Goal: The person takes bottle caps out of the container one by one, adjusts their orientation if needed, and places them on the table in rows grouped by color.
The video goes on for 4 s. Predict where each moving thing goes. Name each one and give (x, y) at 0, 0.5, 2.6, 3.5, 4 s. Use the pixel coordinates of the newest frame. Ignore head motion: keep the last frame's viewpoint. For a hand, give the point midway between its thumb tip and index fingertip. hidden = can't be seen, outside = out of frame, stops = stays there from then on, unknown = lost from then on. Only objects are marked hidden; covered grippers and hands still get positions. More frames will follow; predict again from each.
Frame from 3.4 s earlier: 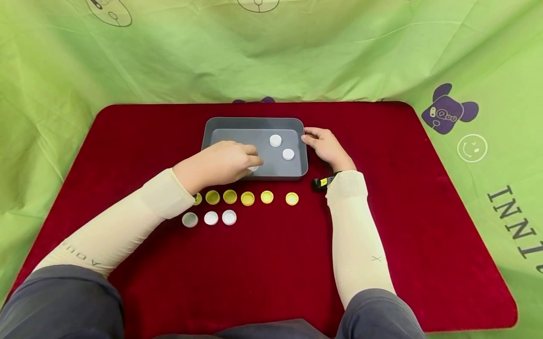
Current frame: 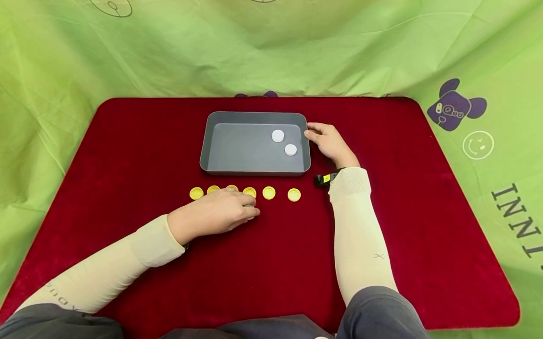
left hand: (258, 218) (256, 218) (256, 214) (263, 188) (264, 176)

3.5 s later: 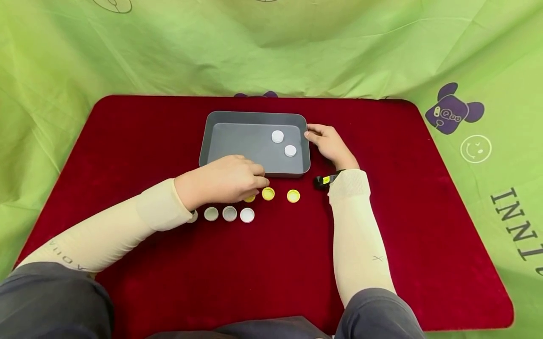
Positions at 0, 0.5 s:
left hand: (263, 189) (264, 177)

